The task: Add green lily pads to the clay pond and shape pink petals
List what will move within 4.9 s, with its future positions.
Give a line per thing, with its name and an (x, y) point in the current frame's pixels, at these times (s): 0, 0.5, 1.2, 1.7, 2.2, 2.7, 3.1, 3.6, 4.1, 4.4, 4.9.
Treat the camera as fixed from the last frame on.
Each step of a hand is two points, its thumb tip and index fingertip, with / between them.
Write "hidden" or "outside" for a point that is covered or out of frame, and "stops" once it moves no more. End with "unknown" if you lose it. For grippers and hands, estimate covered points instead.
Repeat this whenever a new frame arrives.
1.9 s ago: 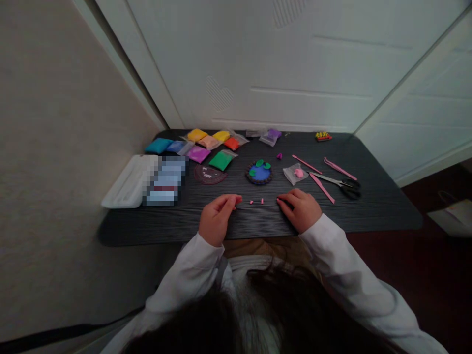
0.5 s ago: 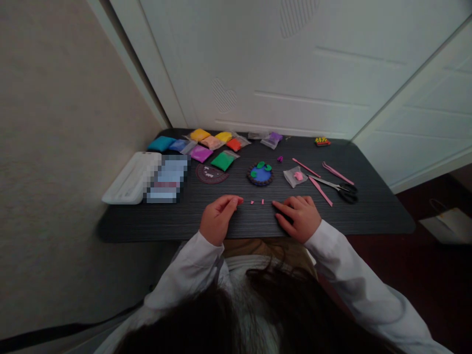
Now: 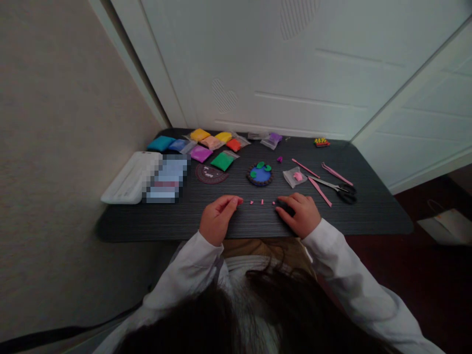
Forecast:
right hand: (279, 209)/(278, 200) (278, 203)/(278, 204) (280, 216)/(277, 199) (278, 220)/(273, 204) (277, 221)/(273, 203) (276, 223)/(272, 202) (276, 223)/(271, 202) (279, 217)/(276, 199) (277, 220)/(274, 201) stops

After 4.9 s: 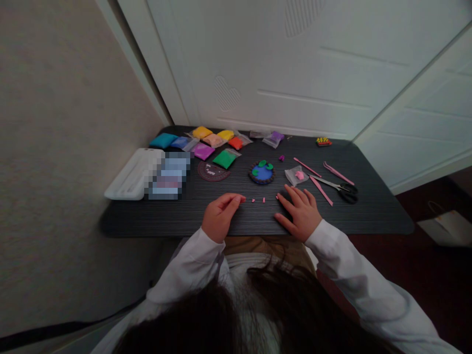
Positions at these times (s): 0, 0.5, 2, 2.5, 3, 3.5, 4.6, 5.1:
small pink clay petal piece: (277, 199) (276, 198) (276, 199) (276, 199) (280, 202) (274, 225) (276, 231) (283, 203)
pink clay lump: (243, 199) (243, 199) (244, 200) (243, 200) (250, 200) (272, 222) (274, 230) (261, 214)
left hand: (240, 199)/(245, 200) (240, 199)/(245, 200) (240, 199)/(245, 200) (240, 199)/(245, 200) (247, 203)/(251, 203) (270, 228)/(274, 225) (273, 234)/(276, 231) (257, 215)/(262, 216)
right hand: (278, 217)/(276, 198) (280, 214)/(279, 194) (279, 214)/(277, 200) (282, 213)/(277, 200) (286, 208)/(282, 203) (280, 228)/(276, 227) (283, 234)/(275, 225) (286, 205)/(282, 201)

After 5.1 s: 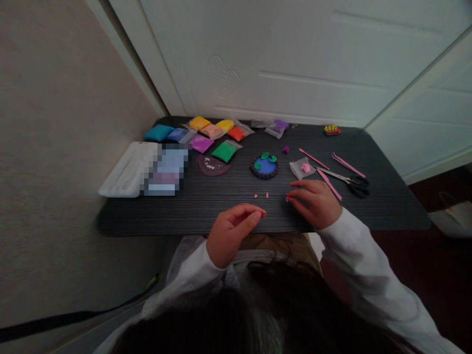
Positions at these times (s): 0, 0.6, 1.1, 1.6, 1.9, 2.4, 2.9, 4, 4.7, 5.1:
pink clay lump: (264, 213) (257, 207) hidden hidden hidden hidden hidden hidden hidden hidden
left hand: (260, 214)/(265, 215) (253, 209)/(257, 209) (252, 202)/(254, 198) (254, 202)/(256, 199) stops
right hand: (291, 201)/(287, 197) (287, 207)/(283, 196) (269, 199)/(270, 189) (287, 199)/(286, 193) (295, 192)/(293, 189) (295, 193)/(300, 195) (298, 192)/(301, 197) (286, 197)/(285, 196) (289, 209)/(287, 191) (287, 211)/(285, 194)

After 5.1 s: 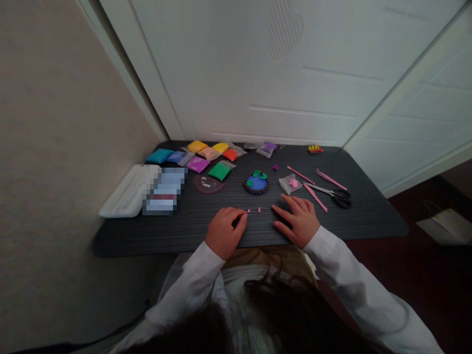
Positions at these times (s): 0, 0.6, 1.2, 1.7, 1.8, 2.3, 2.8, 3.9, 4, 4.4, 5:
right hand: (278, 224)/(276, 208) (278, 226)/(274, 208) (277, 228)/(274, 208) (278, 227)/(275, 207) (277, 229)/(273, 210) (280, 222)/(280, 203) (282, 211)/(282, 206) (280, 222)/(278, 206) (279, 225)/(275, 209) (278, 227)/(274, 210) (280, 222)/(280, 203)

